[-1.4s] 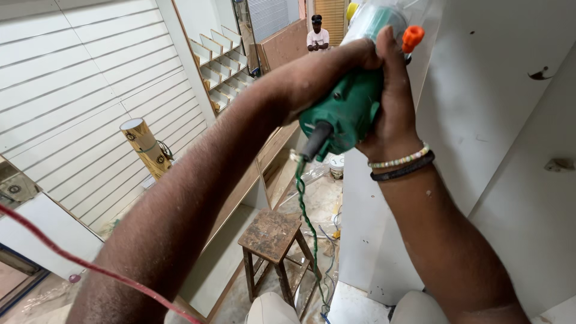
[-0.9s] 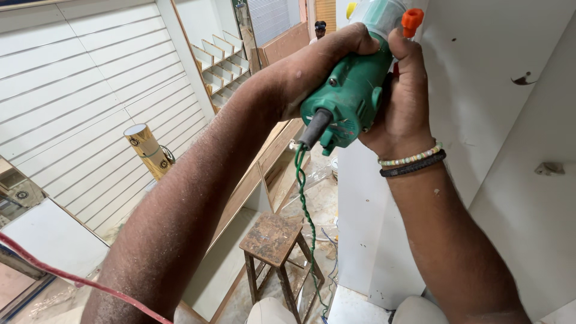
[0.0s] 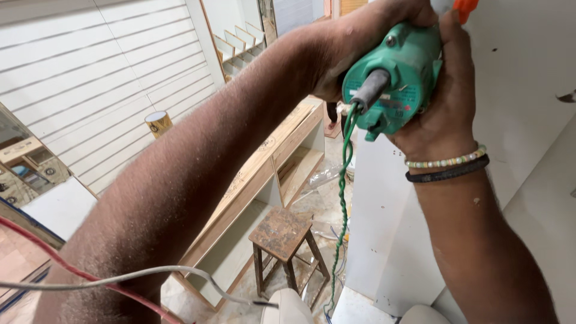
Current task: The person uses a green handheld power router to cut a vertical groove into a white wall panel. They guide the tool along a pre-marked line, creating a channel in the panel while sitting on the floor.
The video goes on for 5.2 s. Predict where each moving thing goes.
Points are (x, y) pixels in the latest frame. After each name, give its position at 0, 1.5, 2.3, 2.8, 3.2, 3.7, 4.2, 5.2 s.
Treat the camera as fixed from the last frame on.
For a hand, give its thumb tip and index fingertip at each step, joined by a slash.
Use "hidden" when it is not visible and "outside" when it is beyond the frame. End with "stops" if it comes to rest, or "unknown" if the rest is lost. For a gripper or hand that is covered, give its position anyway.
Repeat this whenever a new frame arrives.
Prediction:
green handheld power router: (400, 67) (359, 297) (356, 276) (360, 183) (386, 119) (400, 83) (403, 75) (399, 55)
left hand: (386, 105)/(425, 25) (356, 321)/(358, 312) (360, 284)/(359, 256) (383, 192)/(367, 154) (409, 121)/(392, 87) (415, 78)/(405, 39) (416, 71)/(412, 34) (426, 58)/(410, 11)
right hand: (456, 21)/(401, 24) (374, 289)/(355, 287) (392, 259)/(365, 251) (392, 208)/(420, 175) (383, 85)/(395, 76) (391, 58)/(407, 33) (397, 54)/(411, 31) (402, 57)/outside

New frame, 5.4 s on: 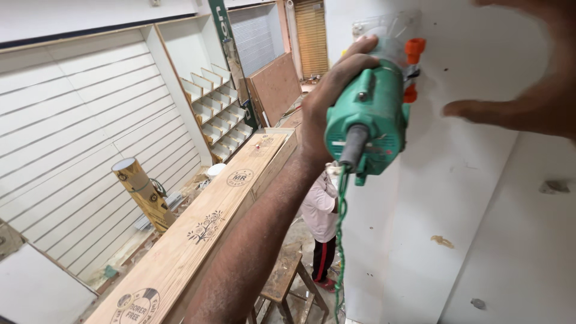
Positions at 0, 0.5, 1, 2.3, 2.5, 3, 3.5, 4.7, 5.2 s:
green handheld power router: (373, 101) (369, 104) (393, 250) (350, 124) (344, 71) (361, 53) outside outside outside
left hand: (397, 113)/(375, 58) (402, 114)/(371, 64) (401, 252)/(412, 242) (390, 134)/(351, 91) (391, 78)/(351, 22) (409, 61)/outside (365, 37)/outside (379, 37)/outside (366, 25)/outside
right hand: (441, 111)/(462, 27) (451, 140)/(471, 120) (447, 248)/(395, 209) (406, 166)/(444, 85) (471, 44)/outside (484, 30)/outside (479, 36)/outside (470, 35)/outside (350, 50)/outside

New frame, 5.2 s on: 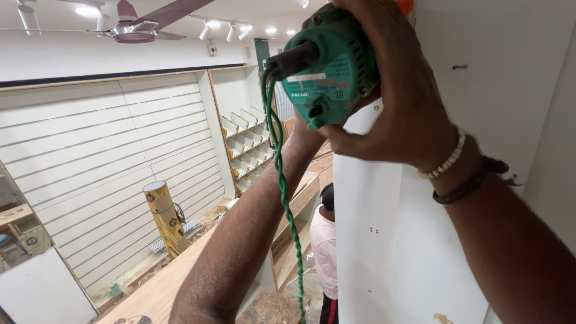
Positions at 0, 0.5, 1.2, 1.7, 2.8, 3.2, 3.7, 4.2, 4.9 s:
green handheld power router: (331, 65) (326, 56) (315, 49) (325, 39) (335, 31) (339, 27) (335, 26) (348, 28) (347, 20)
left hand: (363, 96)/(332, 52) (378, 75)/(353, 29) (364, 72)/(348, 38) (371, 68)/(359, 38) (381, 65)/(374, 38) (382, 64)/(375, 36) (383, 58)/(374, 30) (387, 64)/(378, 36) (390, 50)/(374, 22)
right hand: (327, 124)/(346, 14) (310, 95)/(323, 14) (309, 97)/(327, 12) (312, 85)/(333, 8) (307, 75)/outside (304, 65)/outside (308, 65)/outside (323, 74)/outside (320, 47)/outside

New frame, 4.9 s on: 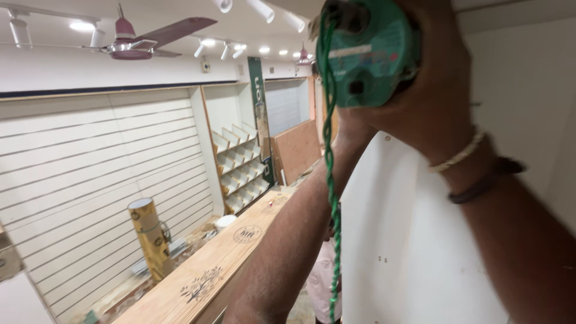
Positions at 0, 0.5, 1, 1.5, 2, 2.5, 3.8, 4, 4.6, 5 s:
green handheld power router: (367, 52) (369, 57) (372, 63) (370, 72) (375, 81) (372, 87) (364, 86) (360, 88) (360, 92) (369, 96)
left hand: (400, 80)/(386, 53) (406, 82)/(392, 56) (402, 94)/(397, 77) (395, 93)/(390, 78) (397, 101)/(397, 95) (394, 104)/(395, 95) (388, 102)/(394, 80) (392, 99)/(392, 76) unknown
right hand: (349, 78)/(383, 19) (350, 63)/(379, 21) (354, 86)/(381, 37) (354, 95)/(376, 56) (364, 128)/(361, 75) (366, 134)/(361, 88) (353, 122)/(357, 52) (354, 118)/(358, 51) (357, 121)/(357, 54) (363, 129)/(359, 62)

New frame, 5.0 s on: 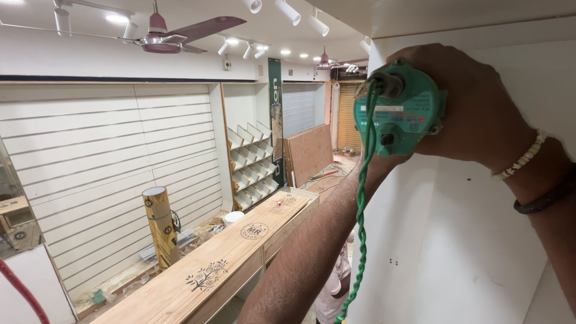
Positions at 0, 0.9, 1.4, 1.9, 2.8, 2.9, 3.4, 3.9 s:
green handheld power router: (399, 106) (401, 115) (401, 121) (398, 125) (398, 129) (397, 131) (397, 137) (397, 141)
right hand: (389, 138)/(392, 74) (389, 147)/(389, 81) (384, 155)/(383, 91) (385, 154)/(384, 93) (383, 158)/(380, 101) (383, 159)/(380, 102) (385, 163)/(381, 106) (381, 168)/(377, 110)

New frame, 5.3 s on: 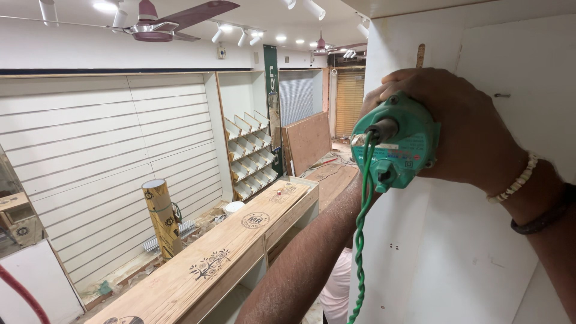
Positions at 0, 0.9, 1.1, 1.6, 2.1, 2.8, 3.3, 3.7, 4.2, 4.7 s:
green handheld power router: (396, 140) (394, 147) (392, 148) (392, 150) (390, 153) (387, 161) (389, 166) (389, 169) (391, 172) (391, 176)
left hand: (429, 143)/(415, 115) (423, 155)/(414, 133) (423, 156)/(415, 136) (422, 157)/(416, 139) (417, 162)/(414, 146) (407, 174)/(406, 160) (412, 185)/(409, 167) (414, 186)/(411, 165) (418, 178)/(414, 154) (426, 186)/(424, 159)
right hand: (380, 163)/(378, 108) (378, 164)/(384, 106) (378, 169)/(378, 116) (376, 171)/(383, 113) (382, 175)/(387, 105) (380, 181)/(386, 115) (379, 184)/(384, 120) (379, 185)/(385, 124) (381, 190)/(386, 126) (382, 191)/(386, 124)

